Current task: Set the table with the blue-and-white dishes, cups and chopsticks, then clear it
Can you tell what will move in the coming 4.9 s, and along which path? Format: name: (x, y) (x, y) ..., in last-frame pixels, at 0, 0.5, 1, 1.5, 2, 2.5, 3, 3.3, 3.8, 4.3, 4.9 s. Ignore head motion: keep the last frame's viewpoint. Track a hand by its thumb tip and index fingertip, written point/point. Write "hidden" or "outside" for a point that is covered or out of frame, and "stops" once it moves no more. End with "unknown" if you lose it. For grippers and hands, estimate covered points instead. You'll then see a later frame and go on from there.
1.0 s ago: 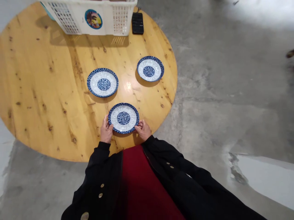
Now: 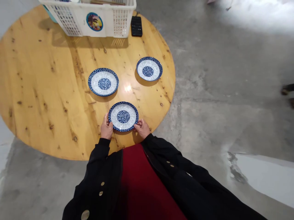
left hand: (114, 120)/(109, 112) (114, 120)/(111, 111) (114, 117)/(111, 109) (102, 128)/(101, 123) (98, 145)/(98, 141) (103, 155)/(102, 152) (104, 156)/(102, 152) (105, 156)/(103, 153) (106, 159)/(105, 154) (109, 168)/(106, 164) (105, 166)/(103, 161)
right hand: (133, 124)/(138, 123) (133, 124)/(138, 123) (132, 122)/(137, 121) (167, 137)/(168, 138) (141, 130)/(142, 129) (129, 121)/(132, 122) (128, 121)/(131, 121) (129, 122)/(130, 121) (129, 123)/(129, 122) (128, 122)/(130, 124) (125, 123)/(128, 125)

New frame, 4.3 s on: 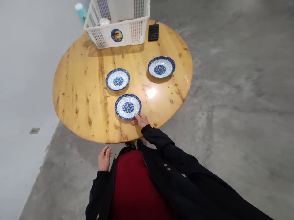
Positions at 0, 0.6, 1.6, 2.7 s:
blue-and-white dish: (128, 106) (128, 107) (124, 106) (123, 101)
left hand: (110, 149)/(110, 147) (107, 146)/(107, 144) (76, 148)/(81, 146) (87, 112)/(91, 113)

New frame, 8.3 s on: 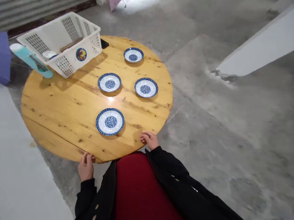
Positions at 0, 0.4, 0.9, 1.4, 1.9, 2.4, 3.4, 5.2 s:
blue-and-white dish: (109, 83) (109, 83) (109, 83) (109, 83) (109, 83) (109, 83) (109, 83) (86, 105)
left hand: (91, 156)/(90, 153) (102, 168)/(102, 165) (108, 174)/(108, 169) (81, 199)/(83, 192) (71, 201)/(74, 195) (70, 196)/(73, 191) (50, 190)/(57, 182) (51, 131)/(58, 130)
right hand: (142, 135)/(142, 133) (144, 139)/(143, 137) (146, 142)/(145, 141) (121, 132)/(123, 135) (118, 131)/(118, 130) (120, 137)/(121, 140) (118, 143)/(120, 142) (85, 112)/(86, 111)

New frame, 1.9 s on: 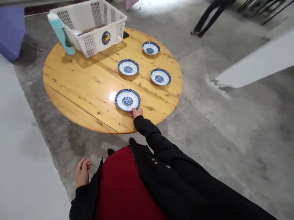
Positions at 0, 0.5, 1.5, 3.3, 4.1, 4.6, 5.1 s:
blue-and-white dish: (128, 68) (128, 68) (128, 68) (101, 83) (81, 87) (79, 84) (81, 84)
left hand: (86, 161)/(86, 159) (84, 157)/(85, 156) (69, 147)/(72, 145) (71, 98)/(75, 100) (69, 90)/(68, 92) (69, 87)/(69, 88) (70, 86)/(71, 87)
right hand: (132, 109)/(132, 108) (135, 112)/(135, 115) (133, 116)/(133, 118) (102, 89)/(104, 88) (84, 92)/(87, 93) (84, 90)/(85, 92) unknown

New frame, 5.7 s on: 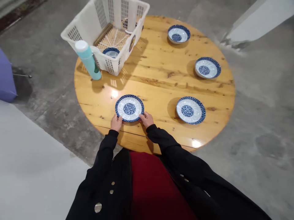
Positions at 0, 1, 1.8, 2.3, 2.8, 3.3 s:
left hand: (123, 116)/(122, 117) (123, 116)/(121, 121) (122, 116)/(120, 120) (121, 116)/(120, 120) (122, 136)/(122, 135) (180, 156)/(178, 156)
right hand: (139, 115)/(140, 116) (140, 117)/(142, 120) (138, 117)/(141, 121) (136, 117)/(138, 121) (172, 146)/(169, 143) (217, 184)/(213, 182)

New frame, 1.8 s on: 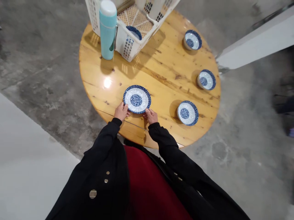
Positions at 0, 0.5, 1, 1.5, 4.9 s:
left hand: (129, 105)/(126, 108) (128, 104)/(125, 108) (127, 125)/(125, 124) (176, 150)/(173, 149) (244, 56)/(241, 59)
right hand: (145, 108)/(145, 113) (144, 107)/(144, 112) (172, 140)/(167, 137) (194, 174)/(190, 173) (245, 69)/(239, 72)

